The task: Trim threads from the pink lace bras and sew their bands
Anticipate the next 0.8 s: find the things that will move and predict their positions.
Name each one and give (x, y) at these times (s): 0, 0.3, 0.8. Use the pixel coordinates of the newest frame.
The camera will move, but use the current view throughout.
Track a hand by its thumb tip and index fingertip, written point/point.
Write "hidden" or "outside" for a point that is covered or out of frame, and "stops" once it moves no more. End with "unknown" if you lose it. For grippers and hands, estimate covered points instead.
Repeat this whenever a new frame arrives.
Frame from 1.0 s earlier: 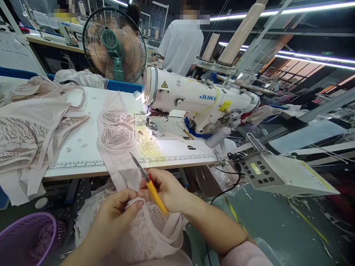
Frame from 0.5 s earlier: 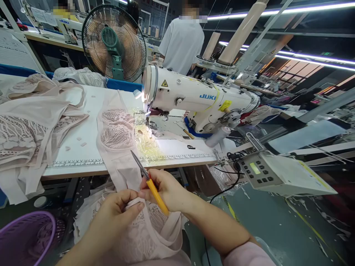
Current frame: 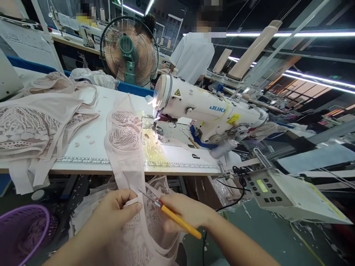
right hand: (159, 232)/(168, 214) (156, 247)/(170, 218) (153, 235)/(171, 220)

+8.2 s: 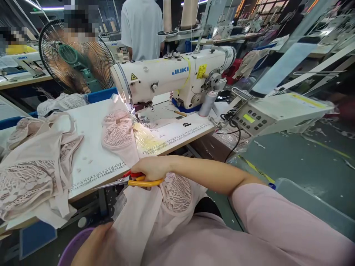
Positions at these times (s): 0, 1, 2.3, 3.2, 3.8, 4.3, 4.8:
scissors with orange and red handles: (131, 181) (114, 188) (146, 201) (199, 173) (157, 210) (166, 200) (170, 201)
pink lace bra: (150, 211) (148, 211) (140, 225) (163, 210) (159, 226) (154, 229) (156, 226)
left hand: (113, 236)/(115, 228) (128, 196)/(125, 199) (115, 199)/(116, 211) (136, 219)/(138, 213) (147, 215)/(153, 219) (107, 236)/(111, 227) (121, 224)/(119, 240)
right hand: (143, 184)/(142, 179) (131, 187)/(132, 184) (145, 219)/(159, 212) (188, 176)/(200, 175) (166, 209)/(163, 207) (168, 208)/(171, 201) (174, 208)/(178, 202)

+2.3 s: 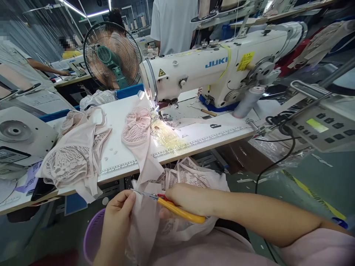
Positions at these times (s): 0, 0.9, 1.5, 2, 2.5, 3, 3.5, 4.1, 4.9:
scissors with orange and red handles: (163, 200) (229, 186) (173, 212) (184, 204) (188, 207) (203, 216) (204, 189) (180, 184) (192, 210)
pink lace bra: (155, 222) (180, 215) (174, 228) (169, 229) (171, 228) (169, 231) (187, 228) (187, 226) (173, 219)
left hand: (134, 191)/(134, 202) (152, 214)/(154, 209) (163, 214)/(169, 219) (125, 222)/(129, 215) (138, 216)/(135, 230) (141, 209)/(139, 200) (167, 197)/(160, 178) (169, 197)/(173, 194) (152, 190)/(147, 188)
right hand: (161, 219)/(175, 215) (213, 186)/(230, 188) (183, 213)/(180, 211) (185, 213)/(190, 207) (192, 215)/(197, 210) (199, 220)/(207, 214) (185, 199)/(189, 191) (167, 196)/(177, 188) (193, 225)/(188, 208)

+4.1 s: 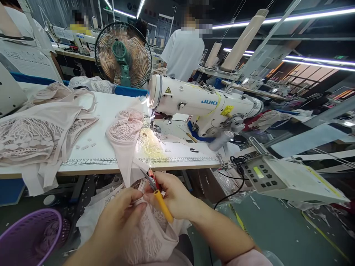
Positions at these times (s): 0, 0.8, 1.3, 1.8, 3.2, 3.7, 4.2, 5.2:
scissors with orange and red handles: (156, 191) (155, 222) (153, 221) (155, 221) (189, 209) (193, 196) (191, 213) (166, 177)
pink lace bra: (151, 235) (136, 228) (135, 229) (135, 231) (127, 218) (165, 214) (143, 216) (155, 215)
left hand: (140, 203)/(145, 200) (123, 192)/(118, 190) unknown
right hand: (141, 201)/(152, 195) (152, 238)/(153, 219) (153, 240)/(160, 225) (152, 236)/(166, 225) (177, 210)/(184, 211) (183, 202)/(183, 197) (187, 216)/(196, 217) (156, 191)/(159, 185)

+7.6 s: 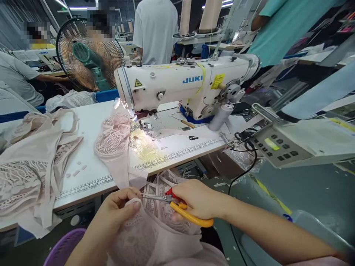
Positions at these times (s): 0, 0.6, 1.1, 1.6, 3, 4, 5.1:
scissors with orange and red handles: (172, 201) (169, 203) (170, 196) (164, 229) (201, 205) (197, 198) (201, 190)
pink lace bra: (151, 239) (155, 238) (153, 234) (143, 249) (143, 236) (172, 217) (190, 214)
left hand: (141, 202)/(136, 207) (145, 202)/(142, 206) (144, 198)/(138, 205) (128, 199)/(125, 205) unknown
right hand: (170, 221)/(183, 206) (172, 209)/(179, 205) (167, 212)/(179, 202) (173, 237)/(168, 229) (186, 208)/(191, 204) (187, 204)/(192, 200) (196, 205)/(206, 194)

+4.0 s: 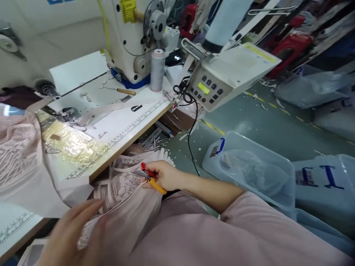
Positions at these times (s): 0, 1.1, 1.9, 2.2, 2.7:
scissors with orange and red handles: (150, 179) (152, 168) (149, 188) (149, 188) (146, 187)
pink lace bra: (125, 218) (142, 203) (127, 220) stops
left hand: (116, 210)/(112, 194) (132, 192)/(132, 201) (106, 196)/(105, 206) (106, 195)/(105, 204) (109, 194)/(108, 204)
right hand: (140, 193)/(147, 182) (151, 185)/(157, 170) (153, 198)/(159, 186) (152, 196)/(158, 188) (145, 206)/(154, 187)

